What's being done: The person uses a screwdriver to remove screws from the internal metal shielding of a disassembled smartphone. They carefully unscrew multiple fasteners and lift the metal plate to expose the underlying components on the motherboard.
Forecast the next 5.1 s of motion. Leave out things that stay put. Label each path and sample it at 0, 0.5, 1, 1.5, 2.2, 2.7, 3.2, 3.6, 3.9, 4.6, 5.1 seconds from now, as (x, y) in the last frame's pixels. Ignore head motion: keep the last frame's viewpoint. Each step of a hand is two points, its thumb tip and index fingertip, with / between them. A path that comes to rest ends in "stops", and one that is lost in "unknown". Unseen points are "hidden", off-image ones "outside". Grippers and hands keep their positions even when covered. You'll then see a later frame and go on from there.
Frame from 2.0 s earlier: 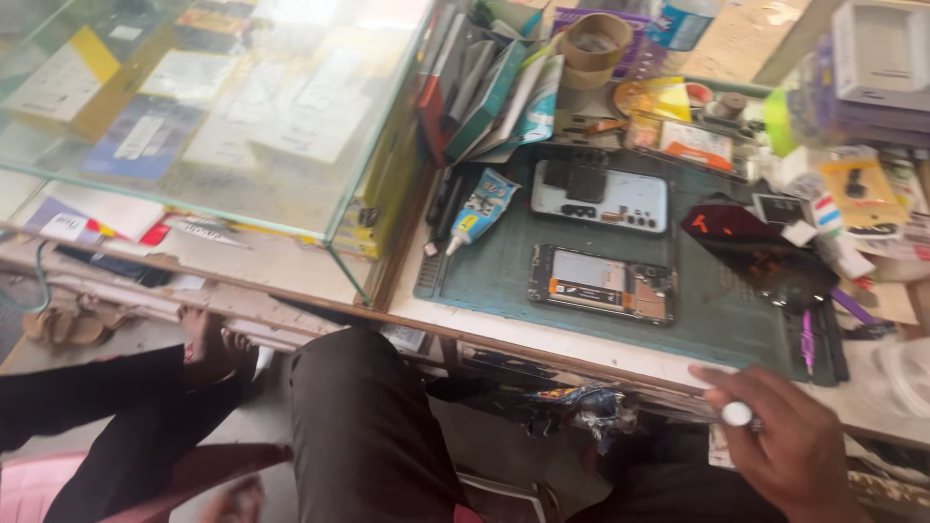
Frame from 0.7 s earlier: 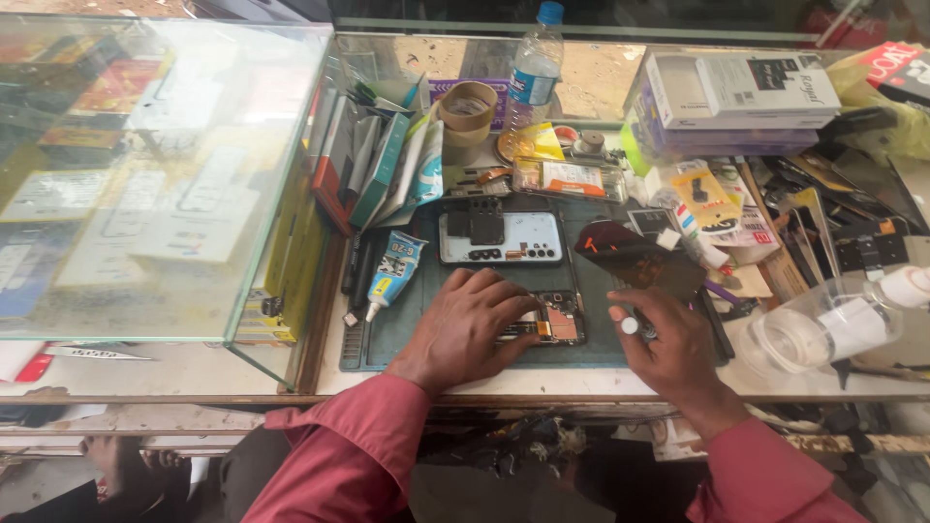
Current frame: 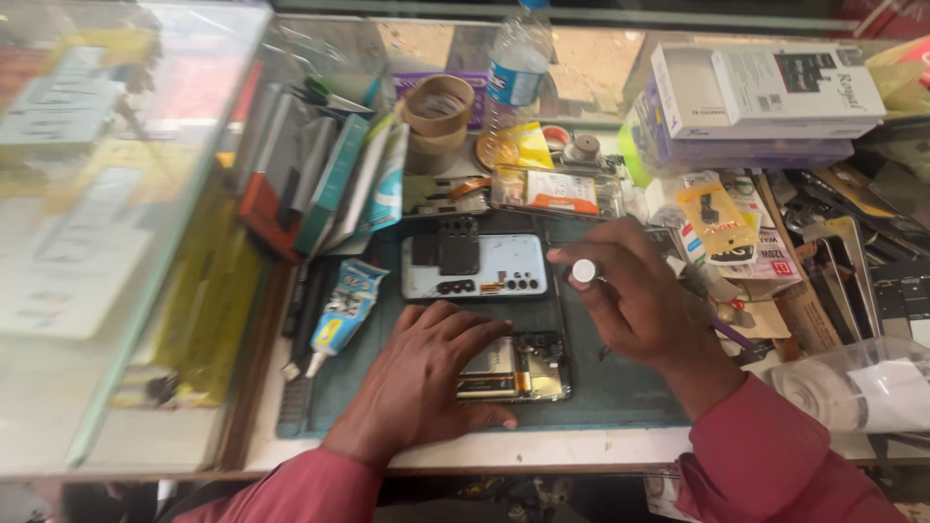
silver precision screwdriver: (586, 273) (645, 236) (636, 245) (580, 273) (574, 276) (591, 271) (579, 307) (567, 313) (553, 332) (565, 338) (578, 327)
left hand: (514, 428)/(506, 325) (509, 411)/(508, 314) (504, 424)/(510, 317) (502, 419)/(503, 316) (508, 414)/(505, 319) (509, 412)/(514, 319) (507, 415)/(506, 321) (461, 346)/(462, 294) (468, 400)/(451, 310) (476, 418)/(452, 310) (473, 422)/(457, 348)
right hand: (580, 279)/(566, 254) (628, 242)/(614, 226) (614, 249)/(604, 236) (563, 300)/(580, 229) (555, 302)/(562, 236) (576, 287)/(568, 238) (569, 319)/(551, 305) (560, 324)/(540, 307) (526, 363)/(519, 323) (531, 379)/(531, 341) (545, 345)/(536, 338)

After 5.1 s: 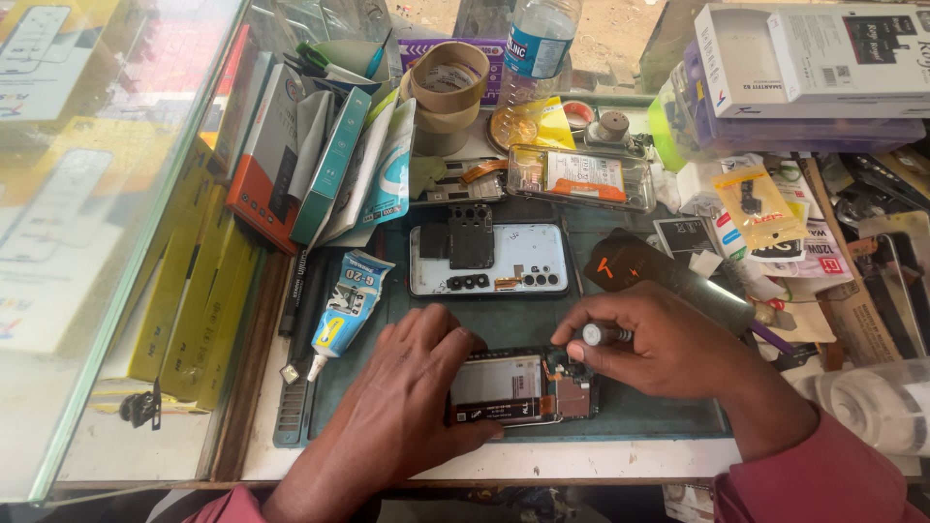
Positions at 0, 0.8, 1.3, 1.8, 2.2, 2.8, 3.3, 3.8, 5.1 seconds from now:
silver precision screwdriver: (609, 334) (613, 338) (600, 336) (593, 333) (597, 298) (605, 276) (616, 277) (619, 277) (589, 363)
black motherboard shield plate: (465, 238) (465, 238) (465, 238) (465, 238) (465, 238) (465, 238) (475, 236) (477, 235) (491, 279)
left hand: (491, 437)/(474, 355) (495, 438)/(478, 360) (496, 429)/(474, 346) (491, 431)/(472, 341) (490, 431)/(472, 335) (496, 417)/(471, 327) (481, 271)/(487, 208) (483, 265)/(490, 220) (499, 275)/(500, 262)
right hand: (571, 353)/(560, 344) (575, 357)/(572, 353) (569, 351)/(561, 338) (573, 344)/(561, 327) (587, 307)/(573, 289) (590, 286)/(581, 263) (600, 283)/(584, 260) (602, 284)/(586, 262) (594, 375)/(554, 364)

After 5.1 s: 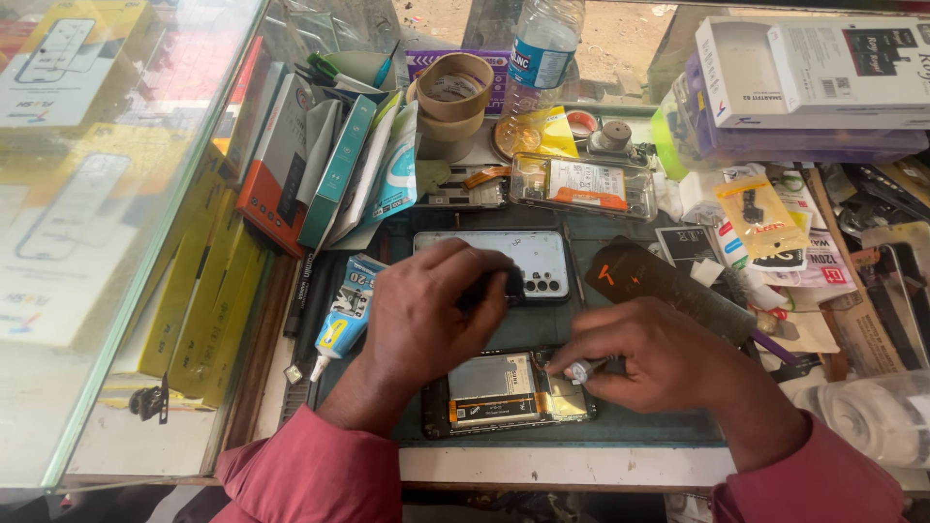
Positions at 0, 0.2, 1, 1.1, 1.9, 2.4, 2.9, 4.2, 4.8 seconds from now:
silver precision screwdriver: (590, 369) (587, 372) (581, 374) (582, 375) (618, 345) (618, 395) (667, 347) (616, 378) (620, 352)
black motherboard shield plate: (494, 285) (508, 299) (485, 335) (485, 351) (533, 351) (544, 363) (555, 376) (569, 385) (568, 385)
left hand: (501, 281)/(502, 268) (515, 298)/(514, 285) (500, 340)/(536, 324) (488, 368)/(533, 362) (532, 347)/(564, 277) (547, 416)/(536, 322) (550, 431)/(537, 339) (560, 419)/(561, 345) (565, 427)/(547, 365)
right hand: (595, 382)/(556, 370) (594, 387)/(554, 379) (588, 387)/(551, 373) (590, 389)/(551, 370) (565, 361)/(560, 319) (585, 392)/(586, 377) (606, 358)/(608, 344) (594, 423)/(599, 389) (597, 395)/(586, 352)

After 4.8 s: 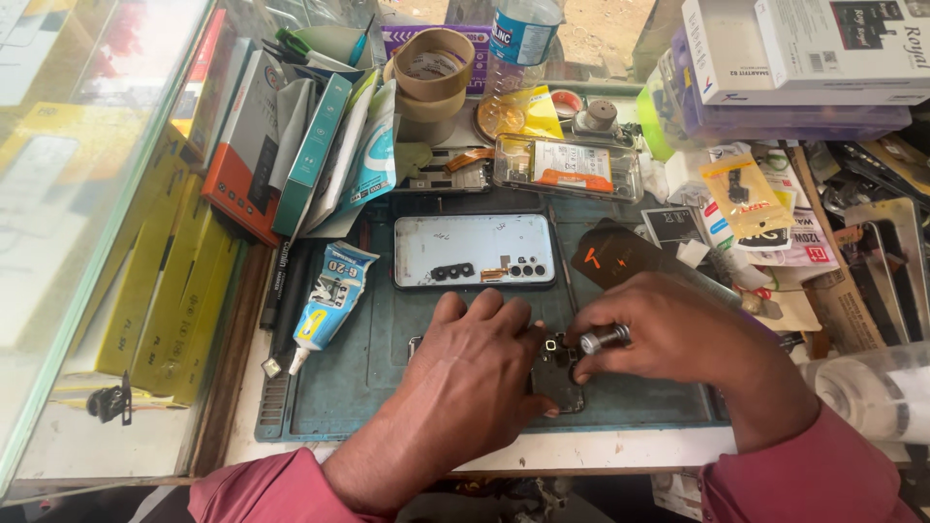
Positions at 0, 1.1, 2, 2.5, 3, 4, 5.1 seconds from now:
silver precision screwdriver: (606, 338) (605, 346) (611, 333) (598, 334) (599, 334) (600, 315) (597, 308)
left hand: (551, 416)/(532, 353) (553, 415)/(544, 316) (549, 398)/(521, 362) (546, 392)/(518, 355) (545, 389)/(524, 340) (517, 360)/(499, 306) (451, 269)/(441, 271)
right hand: (583, 383)/(572, 340) (575, 391)/(573, 336) (594, 353)/(578, 342) (592, 350)/(563, 333) (592, 347)/(559, 326) (596, 327)/(566, 305) (592, 318)/(565, 295)

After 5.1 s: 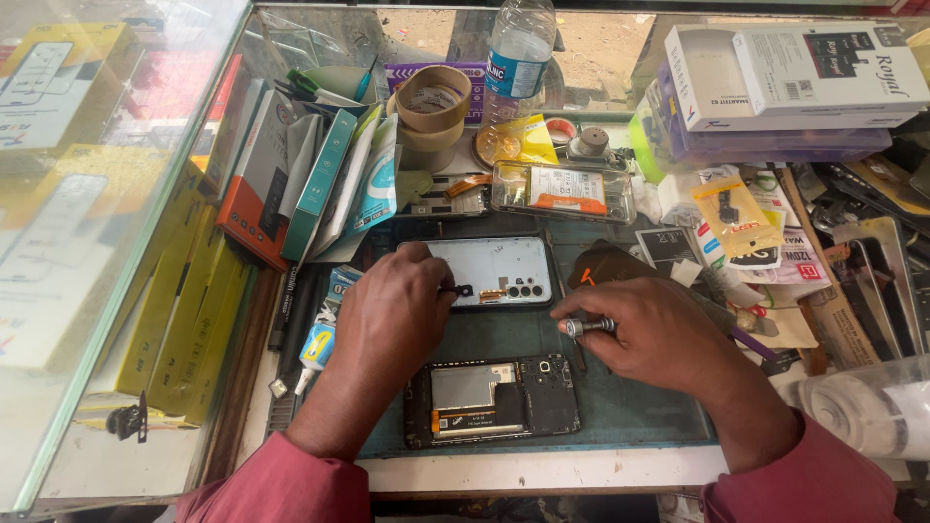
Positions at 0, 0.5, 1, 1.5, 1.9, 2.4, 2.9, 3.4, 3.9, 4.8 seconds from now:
silver precision screwdriver: (591, 327) (603, 332) (592, 355) (589, 353) (581, 349) (582, 350) (595, 348) (591, 358) (589, 348) (578, 336)
small black camera lens cover: (456, 289) (514, 330) (534, 355) (536, 368) (533, 368) (540, 366) (543, 364) (543, 366) (549, 362) (533, 339)
left hand: (449, 292)/(440, 294) (500, 335)/(505, 326) (518, 349)/(530, 337) (493, 354)/(500, 344) (498, 360)/(509, 361) (499, 376)/(521, 370) (496, 378)/(521, 370) (495, 373)/(520, 369) (500, 365)/(509, 359) (430, 317)/(424, 250)
right hand: (587, 337)/(561, 315) (561, 339)/(551, 307) (577, 369)/(550, 341) (558, 380)/(551, 350) (555, 385)/(555, 353) (559, 388)/(551, 353) (574, 371)/(557, 354) (575, 382)/(558, 355) (580, 367)/(565, 345) (570, 351)/(556, 328)

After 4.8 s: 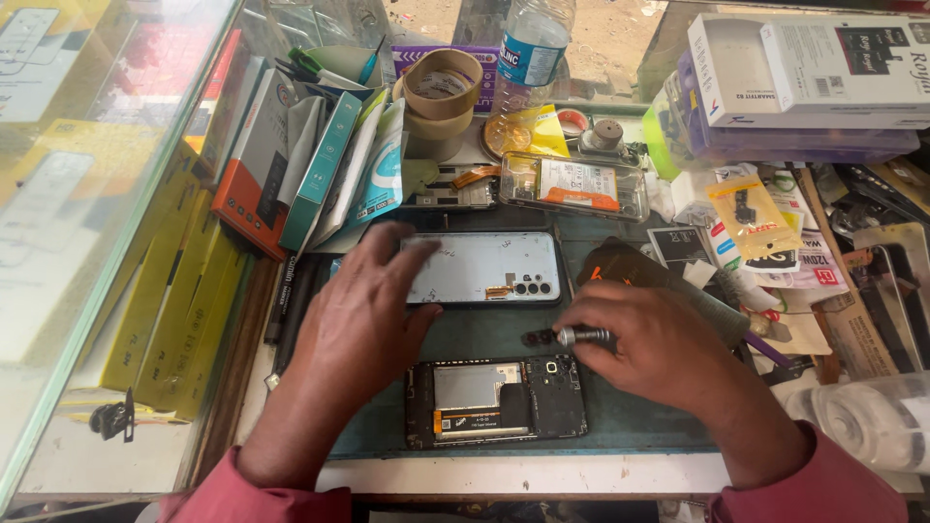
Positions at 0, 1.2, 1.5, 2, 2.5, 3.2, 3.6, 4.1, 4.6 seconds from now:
silver precision screwdriver: (587, 336) (591, 307) (598, 296) (634, 254) (617, 265) (514, 306) (511, 315) (500, 332) (520, 312)
light blue phone back cover: (480, 267) (484, 278) (485, 281) (503, 299) stops
left hand: (435, 312)/(431, 242) (443, 336)/(433, 229) (447, 334)/(426, 239) (458, 356)/(443, 258) (441, 362)/(445, 268) (430, 365)/(440, 274) (433, 364)/(446, 272) stops
right hand: (578, 350)/(564, 326) (574, 316)/(574, 296) (579, 303)/(583, 282) (620, 267)/(607, 249) (630, 254)/(603, 249) (519, 308)/(502, 301) (515, 317)/(499, 308) (509, 336)/(490, 322) (535, 311)/(515, 299)

